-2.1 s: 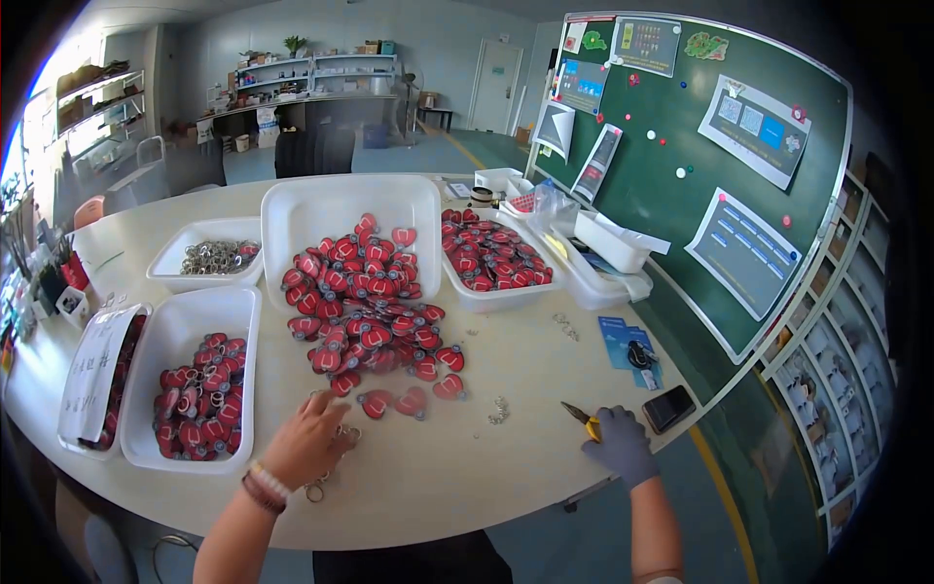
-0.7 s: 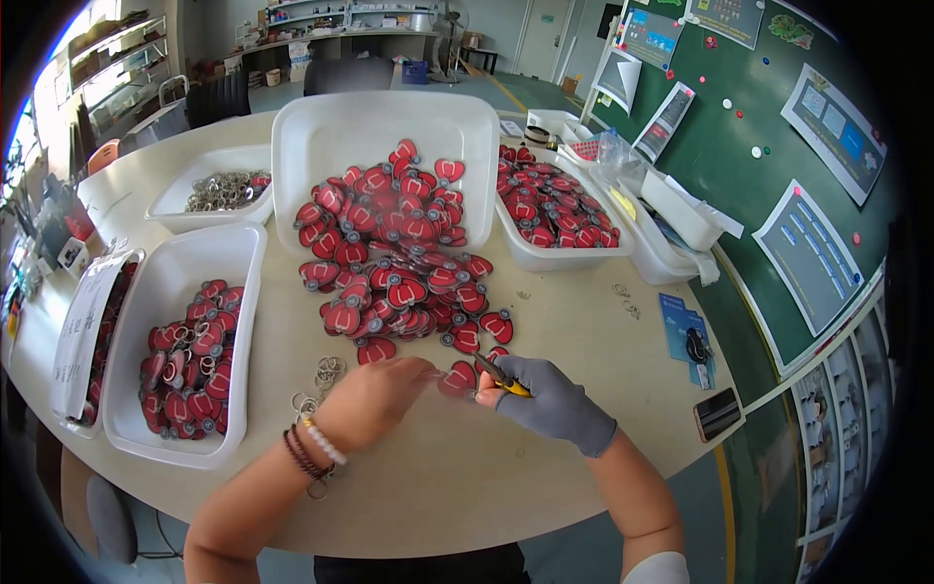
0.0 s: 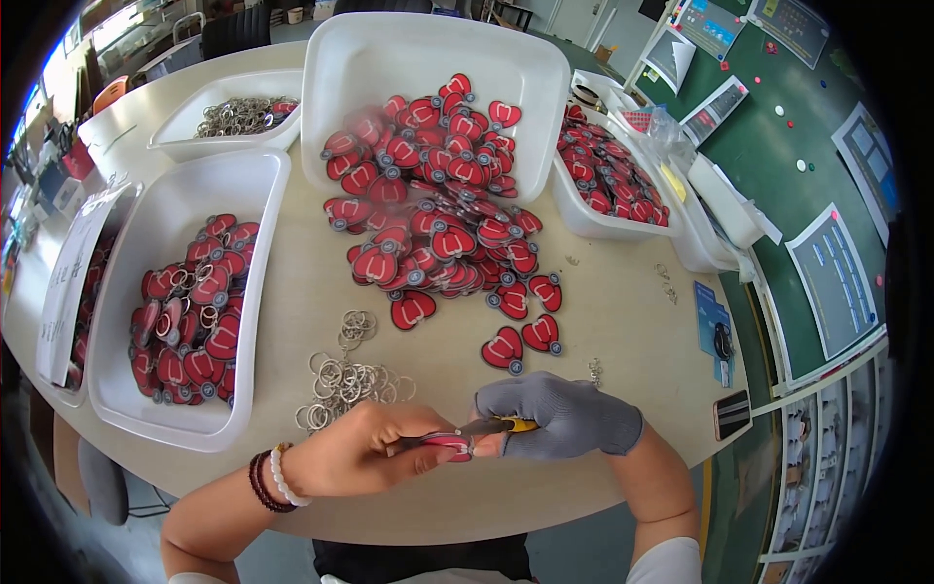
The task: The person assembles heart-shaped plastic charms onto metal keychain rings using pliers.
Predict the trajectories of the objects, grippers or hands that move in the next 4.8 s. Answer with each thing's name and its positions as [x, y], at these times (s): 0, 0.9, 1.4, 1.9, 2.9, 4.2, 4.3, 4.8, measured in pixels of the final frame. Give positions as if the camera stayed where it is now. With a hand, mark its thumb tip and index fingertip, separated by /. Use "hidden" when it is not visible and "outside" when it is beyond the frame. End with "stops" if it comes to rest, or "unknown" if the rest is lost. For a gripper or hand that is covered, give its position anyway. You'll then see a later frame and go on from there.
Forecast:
yellow-handled pliers: [501, 426] [422, 415] [500, 420] [558, 363] [569, 365] [527, 415] [531, 397] [498, 413]
red heart charm: [445, 442] [382, 335] [463, 343] [436, 405] hidden hidden hidden [412, 427]
metal keychain ring: hidden hidden [482, 396] [509, 380] [511, 384] [484, 414] [479, 414] [454, 407]
left hand: [440, 463]/[457, 449] [380, 339]/[379, 323] [474, 344]/[473, 347] [449, 399]/[456, 394] [452, 424]/[470, 405] [452, 435]/[479, 404] [451, 434]/[473, 402] [425, 416]/[448, 382]
right hand: [478, 451]/[482, 434] [429, 419]/[412, 384] [495, 418]/[494, 403] [517, 381]/[515, 380] [520, 385]/[518, 379] [488, 417]/[497, 400] [494, 418]/[495, 386] [505, 430]/[496, 363]

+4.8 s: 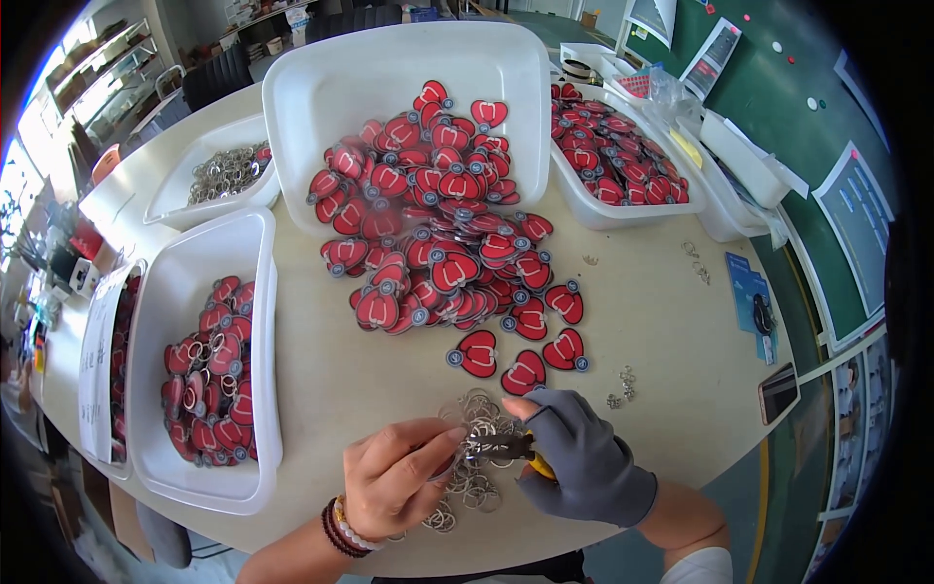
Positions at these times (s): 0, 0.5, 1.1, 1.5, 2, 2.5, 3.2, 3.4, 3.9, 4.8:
yellow-handled pliers: [520, 450] [512, 456] [574, 417] [624, 345] [619, 350] [621, 349] [572, 404] [570, 416] [574, 449] [507, 476]
red heart charm: [477, 353] [477, 353] [477, 353] [477, 353] [477, 353] [473, 336] [516, 432] [513, 450] [512, 476] [404, 397]
left hand: [444, 461]/[458, 432] [443, 469]/[460, 439] [439, 468]/[463, 437] [177, 399]/[157, 354] [450, 390]/[459, 353] [462, 368]/[480, 324] [501, 439]/[514, 426] [495, 457]/[515, 442] [509, 472]/[523, 465] [409, 386]/[414, 390]
right hand: [531, 463]/[511, 401] [512, 475]/[506, 410] [553, 434]/[561, 409] [624, 353]/[632, 340] [619, 365]/[627, 354] [619, 364]/[628, 353] [545, 431]/[549, 429] [541, 444]/[544, 440] [540, 483]/[538, 470] [522, 471]/[515, 457]

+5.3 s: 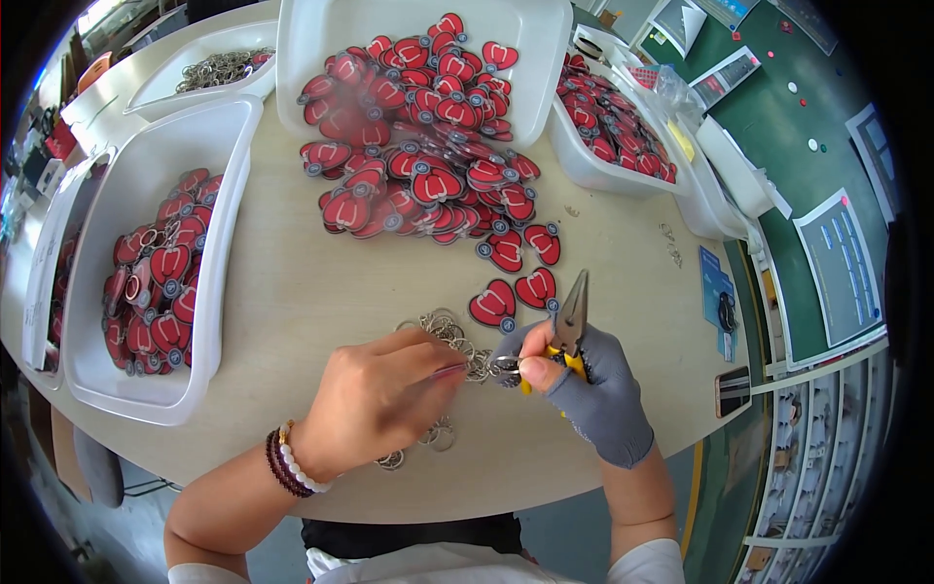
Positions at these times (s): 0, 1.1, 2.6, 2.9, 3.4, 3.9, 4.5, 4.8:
yellow-handled pliers: [568, 340] [574, 343] [568, 345] [613, 317] [597, 319] [592, 318] [582, 346] [557, 366]
red heart charm: [442, 374] [437, 388] [431, 407] hidden hidden hidden hidden hidden
red heart charm: [493, 302] [493, 302] [493, 302] [493, 302] [493, 302] [498, 302] [508, 341] [490, 382]
left hand: [445, 389]/[456, 366] [448, 392]/[459, 371] [431, 401]/[454, 365] [340, 354]/[353, 311] [332, 311]/[335, 247] [501, 330]/[483, 285] [497, 343]/[506, 348] [475, 385]/[492, 377]
right hand: [521, 364]/[519, 356] [526, 371]/[525, 357] [549, 352]/[549, 336] [600, 329]/[610, 307] [589, 328]/[597, 319] [583, 328]/[595, 321] [548, 361]/[550, 361] [522, 390]/[523, 386]

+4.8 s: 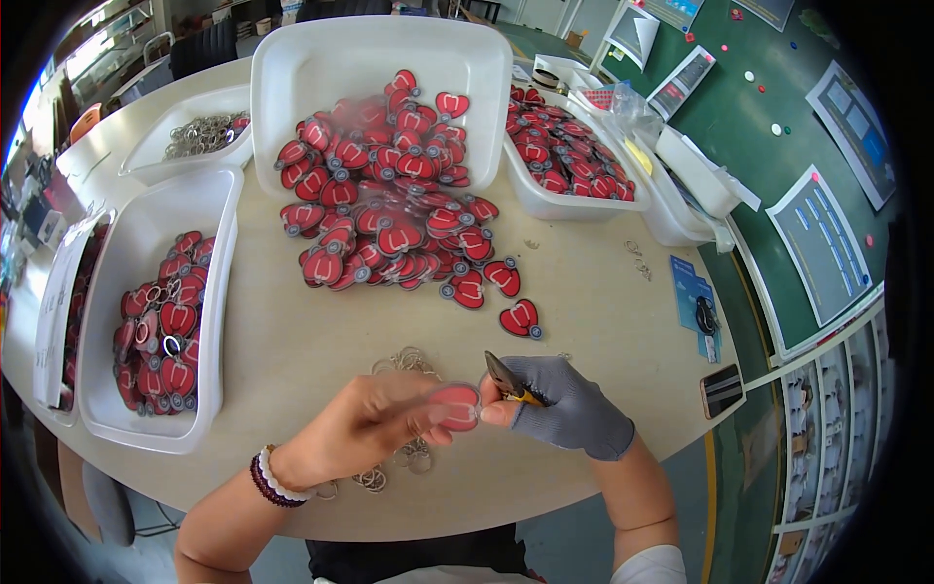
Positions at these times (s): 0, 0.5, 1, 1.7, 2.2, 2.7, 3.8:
yellow-handled pliers: [515, 388] [467, 375] [492, 399] [509, 357] [511, 358] [513, 359] [472, 412]
red heart charm: [454, 407] [410, 385] [371, 363] hidden hidden hidden [407, 430]
metal keychain ring: hidden hidden [456, 399] [453, 380] [454, 380] [456, 383] [428, 419]
left hand: [439, 410]/[457, 403] [391, 407]/[403, 381] [376, 379]/[377, 362] [412, 430]/[425, 404] [416, 430]/[430, 408] [413, 426]/[425, 405] [412, 436]/[419, 404]
right hand: [484, 412]/[487, 409] [432, 393]/[444, 381] [472, 413]/[475, 393] [465, 378]/[465, 372] [467, 376]/[464, 374] [469, 379]/[468, 378] [433, 411]/[442, 403]

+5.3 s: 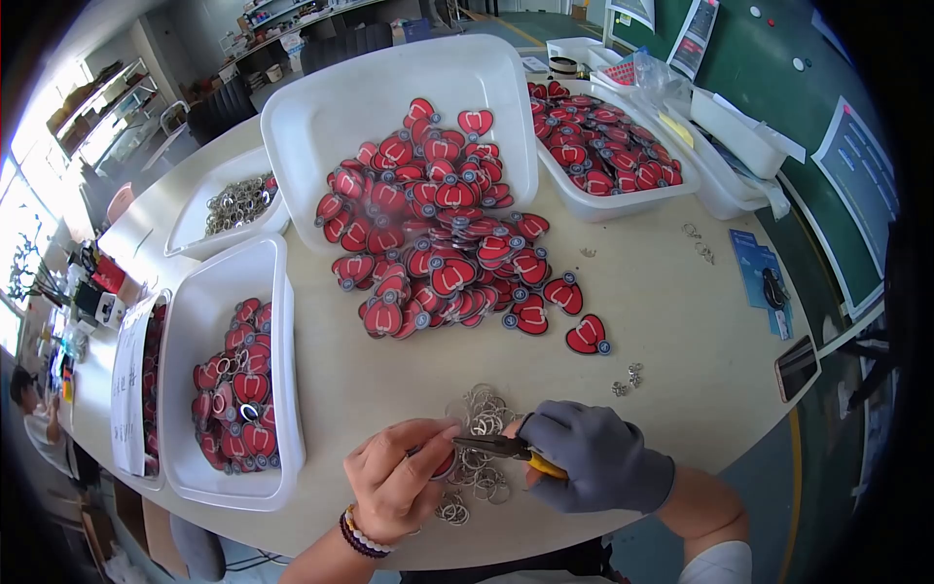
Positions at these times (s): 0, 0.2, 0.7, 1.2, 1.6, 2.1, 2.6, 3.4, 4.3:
yellow-handled pliers: [522, 451] [606, 381] [650, 351] [625, 361] [627, 359] [606, 361] [626, 368] [557, 428] [545, 453]
red heart charm: [587, 334] [587, 334] [587, 334] [587, 335] [540, 345] [460, 359] [429, 407] [493, 437] [493, 435]
left hand: [434, 470]/[450, 431] [434, 466]/[451, 430] [203, 394]/[184, 348] [576, 352]/[589, 320] [554, 358]/[576, 335] [452, 367]/[461, 339] [423, 407]/[424, 377] [479, 441]/[494, 414] [494, 456]/[506, 436]
right hand: [527, 473]/[518, 432] [585, 397]/[587, 366] [648, 359]/[650, 347] [637, 372]/[634, 359] [635, 376]/[635, 358] [603, 384]/[605, 363] [621, 384]/[625, 368] [524, 441]/[530, 417] [520, 454]/[525, 442]

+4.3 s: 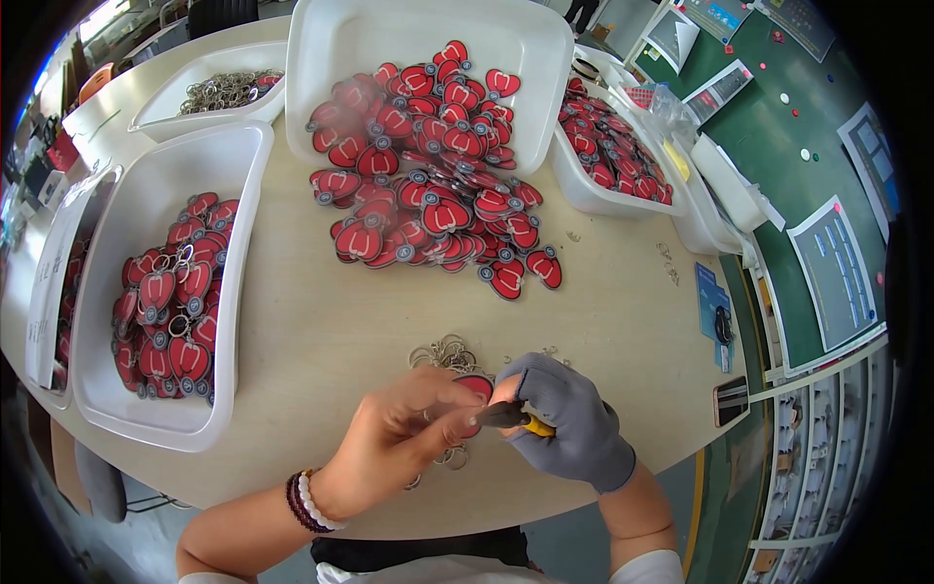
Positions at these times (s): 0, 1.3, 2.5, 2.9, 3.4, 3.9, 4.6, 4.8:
yellow-handled pliers: [521, 419] [491, 434] [577, 380] [572, 385] [534, 405] [513, 397] [497, 408] [501, 405]
red heart charm: [470, 391] [414, 368] hidden hidden hidden hidden [416, 414] [414, 414]
metal keychain ring: hidden hidden [512, 391] [507, 396] [488, 393] [473, 403] hidden hidden
left hand: [468, 415]/[481, 395] [417, 381]/[425, 356] [450, 421]/[462, 402] [451, 422]/[463, 403] [440, 429]/[460, 403] [449, 428]/[462, 403] [417, 419]/[433, 384] [415, 420]/[432, 382]
right hand: [492, 417]/[503, 404] [464, 447]/[474, 416] [526, 410]/[533, 391] [526, 415]/[530, 398] [503, 414]/[514, 387] [476, 417]/[485, 388] [491, 422]/[499, 377] [495, 420]/[505, 375]

